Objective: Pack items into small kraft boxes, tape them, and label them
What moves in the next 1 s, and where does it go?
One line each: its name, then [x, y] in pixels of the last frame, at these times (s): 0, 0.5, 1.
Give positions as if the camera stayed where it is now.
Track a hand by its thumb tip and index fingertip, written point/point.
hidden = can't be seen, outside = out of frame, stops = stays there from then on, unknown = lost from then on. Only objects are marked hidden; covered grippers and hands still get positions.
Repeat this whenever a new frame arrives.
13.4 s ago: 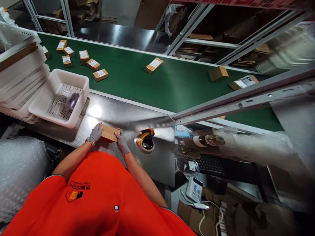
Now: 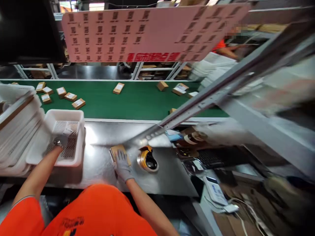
white shipping label: hidden [117, 160] [151, 177]
right hand: [116, 163]/[114, 152] [121, 154]/[116, 160] [155, 188]/[146, 186]

